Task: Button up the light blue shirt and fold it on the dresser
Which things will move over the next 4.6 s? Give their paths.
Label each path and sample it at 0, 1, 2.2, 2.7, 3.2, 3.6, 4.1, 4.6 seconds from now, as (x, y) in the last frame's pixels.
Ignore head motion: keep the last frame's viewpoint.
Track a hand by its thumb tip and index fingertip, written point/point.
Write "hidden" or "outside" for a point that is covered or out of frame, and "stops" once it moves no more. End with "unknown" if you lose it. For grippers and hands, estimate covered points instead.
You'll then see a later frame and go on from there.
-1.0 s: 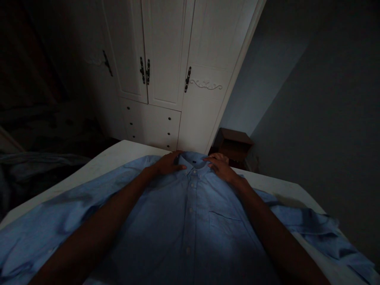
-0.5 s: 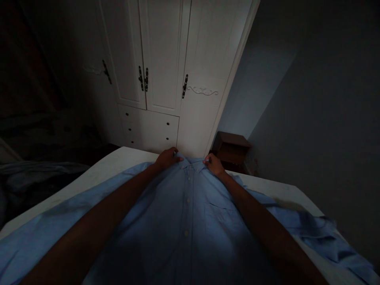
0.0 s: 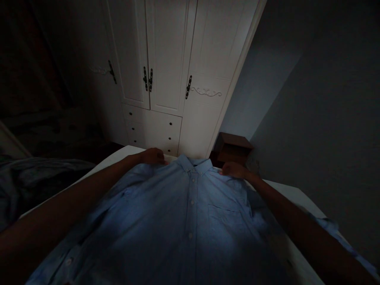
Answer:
light blue button-up shirt: (190, 222) (185, 219) (186, 220) (185, 221) (184, 225) stops
left hand: (167, 164)/(162, 162) (163, 148)/(162, 149) (166, 158)/(160, 159) (164, 151)/(156, 156) (166, 143)/(158, 143) (218, 193)/(214, 178) stops
right hand: (220, 173)/(224, 173) (221, 165)/(222, 170) (220, 171)/(222, 174) (223, 171)/(227, 170) (266, 194)/(266, 191) (308, 208)/(302, 210) unknown

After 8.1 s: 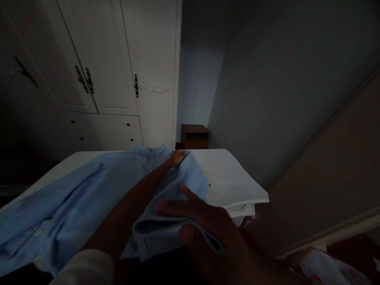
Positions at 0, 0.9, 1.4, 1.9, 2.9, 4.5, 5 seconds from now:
light blue button-up shirt: (125, 202) (115, 212) (130, 208) (130, 206) (129, 197) (129, 197) (136, 200)
right hand: (183, 227)/(168, 202) outside (197, 191)/(191, 176) (198, 182)/(195, 177) (203, 181)/(201, 181) (204, 179)/(202, 182) (206, 179)/(202, 178)

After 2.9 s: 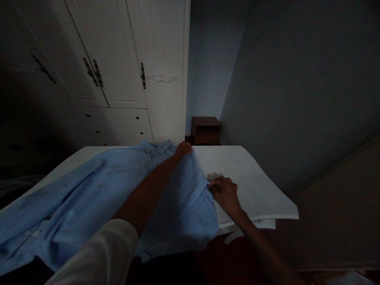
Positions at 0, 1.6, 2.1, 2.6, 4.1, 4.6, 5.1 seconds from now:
light blue button-up shirt: (131, 198) (130, 199) (138, 201) (132, 211) (141, 213) (130, 220) (107, 233)
right hand: (212, 185)/(209, 185) (213, 183)/(210, 186) (215, 184)/(211, 181) (206, 179)/(200, 173) (178, 168)/(184, 161) (168, 168)/(171, 161) (53, 171)/(45, 141)

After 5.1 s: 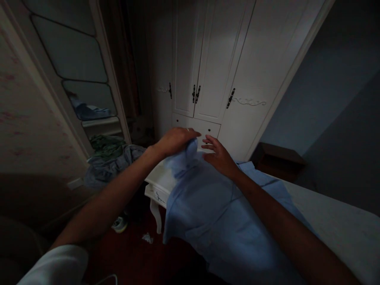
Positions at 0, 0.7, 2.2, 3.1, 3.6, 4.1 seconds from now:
light blue button-up shirt: (229, 218) (229, 215) (231, 220) (233, 218) (224, 208) (223, 208)
left hand: (186, 140)/(200, 136) (182, 179)/(183, 162) (187, 169)/(189, 162) unknown
right hand: (202, 156)/(204, 136) (231, 154)/(232, 158) (230, 192)/(225, 178) (214, 161)/(210, 157) unknown

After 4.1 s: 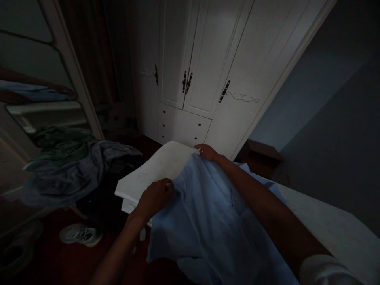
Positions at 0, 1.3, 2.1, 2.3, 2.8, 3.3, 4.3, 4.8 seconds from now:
light blue button-up shirt: (223, 226) (222, 227) (221, 230) (218, 229) (219, 229) (224, 235) (249, 244) (265, 270)
right hand: (198, 155)/(193, 151) (199, 154)/(193, 153) (211, 154)/(207, 150) (209, 156)/(207, 155) (212, 154)/(209, 154) (212, 173)/(209, 167) (273, 272)/(259, 242) (292, 261)/(276, 237)

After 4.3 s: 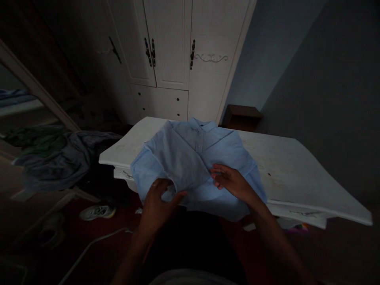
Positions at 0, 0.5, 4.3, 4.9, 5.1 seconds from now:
light blue button-up shirt: (198, 166) (198, 170) (204, 171) stops
left hand: (183, 192)/(175, 187) (179, 178)/(181, 187) (181, 118)/(178, 117) (199, 136)/(197, 128) (199, 138)/(197, 129)
right hand: (212, 176)/(209, 166) (214, 162)/(212, 155) (249, 130)/(247, 129) (220, 139)/(223, 133) (221, 141)/(223, 135)

